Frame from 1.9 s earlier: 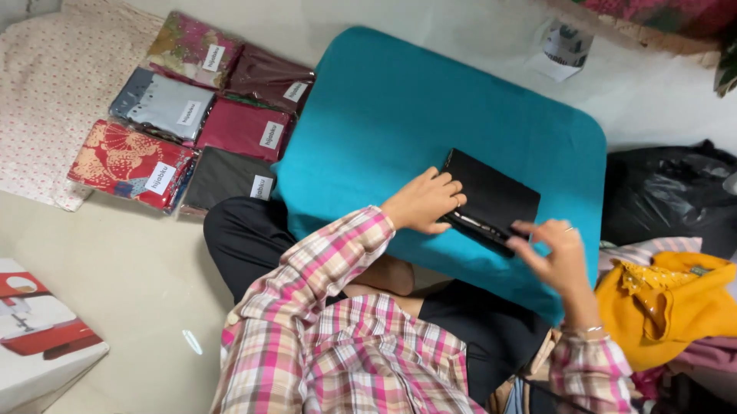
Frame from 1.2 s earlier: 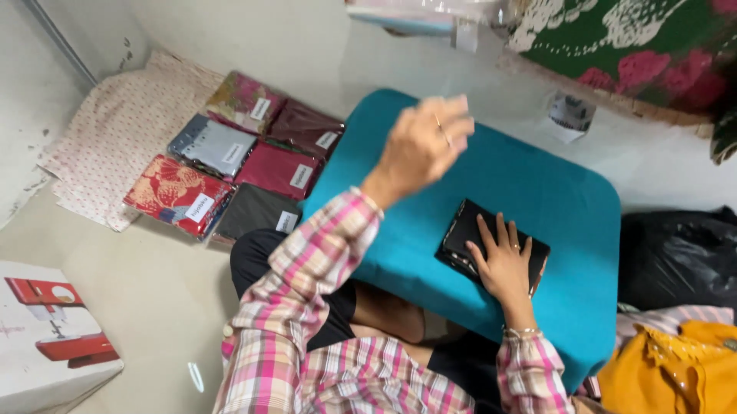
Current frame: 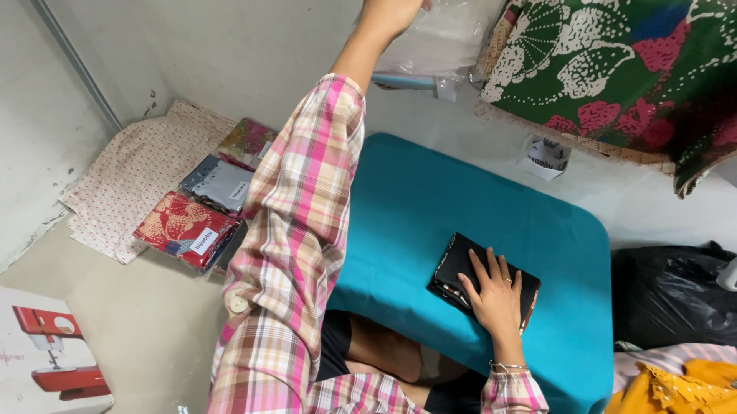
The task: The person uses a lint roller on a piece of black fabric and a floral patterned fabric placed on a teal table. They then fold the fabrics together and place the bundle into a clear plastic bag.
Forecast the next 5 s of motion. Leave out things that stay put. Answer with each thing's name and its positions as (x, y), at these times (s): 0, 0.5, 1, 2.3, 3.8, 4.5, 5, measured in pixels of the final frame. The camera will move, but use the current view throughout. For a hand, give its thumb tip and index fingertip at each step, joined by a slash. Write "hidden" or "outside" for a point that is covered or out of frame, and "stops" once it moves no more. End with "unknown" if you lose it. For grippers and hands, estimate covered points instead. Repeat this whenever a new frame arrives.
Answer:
folded black and floral fabric bundle: (485, 283) (485, 283) (485, 283) (484, 285) (485, 280) (483, 312) (438, 327)
clear plastic bag: hidden hidden hidden (372, 216) (379, 216) (376, 230) (384, 234)
right hand: (460, 274)/(469, 252) (461, 274)/(471, 252) (460, 277)/(473, 253) (465, 318)/(466, 284) (483, 303)/(492, 285) (482, 336)/(490, 317) (441, 345)/(446, 333)

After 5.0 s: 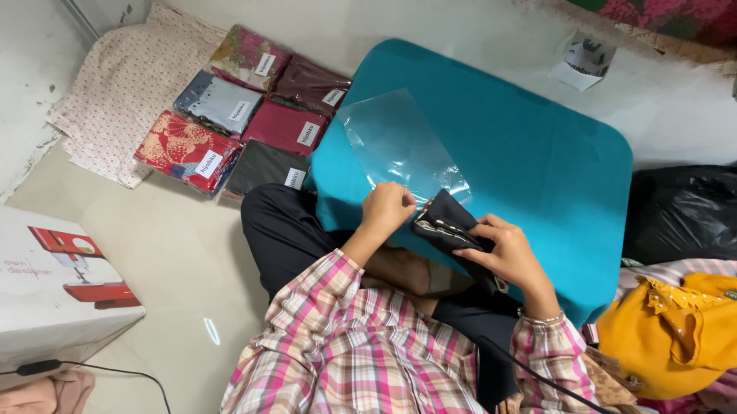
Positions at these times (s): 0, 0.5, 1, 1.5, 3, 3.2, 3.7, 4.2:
folded black and floral fabric bundle: (461, 237) (463, 240) (450, 235) (439, 221) (471, 228) (476, 225) (483, 237) (488, 240)
clear plastic bag: (403, 149) (403, 152) (391, 158) (396, 150) (391, 165) (390, 162) (400, 167) (413, 167)
left hand: (409, 206)/(412, 205) (415, 201)/(421, 201) (434, 204)/(433, 202) (414, 200)/(371, 185) (443, 192)/(434, 172) (443, 196)/(431, 175) (442, 202)/(442, 180) (446, 209)/(448, 200)
right hand: (463, 254)/(469, 242) (464, 249)/(471, 241) (445, 246)/(457, 235) (436, 232)/(449, 223) (508, 250)/(510, 233) (514, 247)/(502, 237) (515, 264)/(511, 267) (515, 269)/(517, 252)

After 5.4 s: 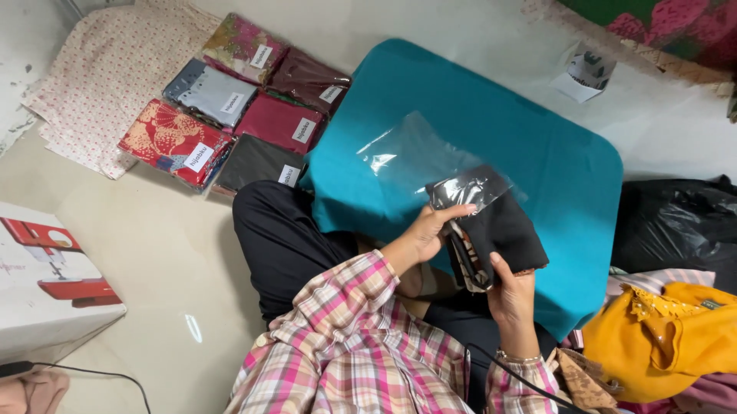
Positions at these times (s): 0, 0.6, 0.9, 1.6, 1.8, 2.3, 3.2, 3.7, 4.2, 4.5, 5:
folded black and floral fabric bundle: (486, 227) (464, 220) (460, 218) (450, 212) (447, 211) (446, 214) (438, 212) (448, 232) (446, 222) (439, 221) (423, 193)
clear plastic bag: (435, 173) (426, 165) (428, 162) (425, 148) (424, 150) (421, 154) (423, 171) (427, 183) (433, 205) (433, 206) (426, 203)
left hand: (472, 211)/(465, 201) (457, 229)/(446, 217) (446, 224)/(426, 193) (419, 204)/(404, 184) (411, 192)/(389, 177) (423, 193)/(401, 170) (419, 198)/(413, 191) (441, 236)/(430, 234) (464, 269)/(452, 261) (433, 282)/(421, 261) (423, 289)/(426, 263)
right hand: (492, 256)/(507, 240) (478, 243)/(483, 234) (478, 250)/(502, 230) (449, 266)/(433, 226) (450, 258)/(435, 221) (446, 258)/(427, 227) (479, 250)/(509, 226) (469, 266)/(476, 278) (467, 255)/(471, 262) (446, 258)/(451, 258) (441, 224)/(447, 234)

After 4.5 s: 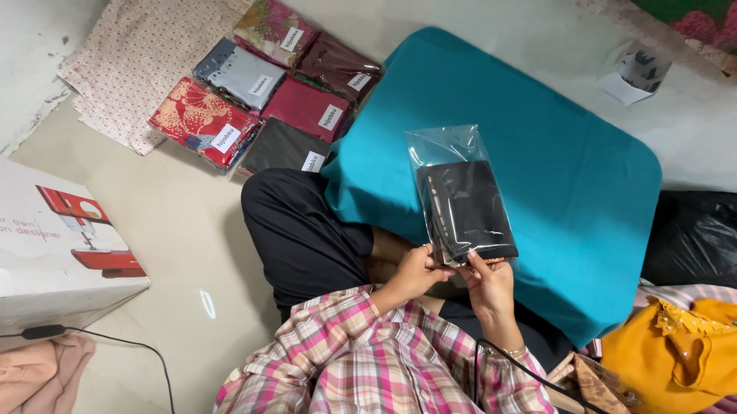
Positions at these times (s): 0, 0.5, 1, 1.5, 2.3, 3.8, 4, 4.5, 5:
folded black and floral fabric bundle: (466, 212) (452, 181) (448, 178) (442, 175) (439, 176) (473, 175) (474, 174) (478, 174) (471, 176)
clear plastic bag: (462, 195) (454, 192) (452, 192) (445, 192) (441, 191) (479, 194) stops
left hand: (455, 274)/(443, 251) (444, 279)/(449, 253) (445, 281)/(452, 265) (414, 259)/(431, 217) (437, 260)/(432, 266) (492, 215)/(493, 169) (502, 224)/(510, 187) (507, 217)/(518, 186) (518, 211)/(507, 205)
right hand: (470, 251)/(476, 251) (468, 215)/(474, 226) (471, 216)/(479, 215) (467, 241)/(474, 222) (430, 230)/(430, 193) (513, 208)/(507, 213) (513, 214)/(511, 223) (510, 219)/(507, 217) (508, 218)/(499, 217)

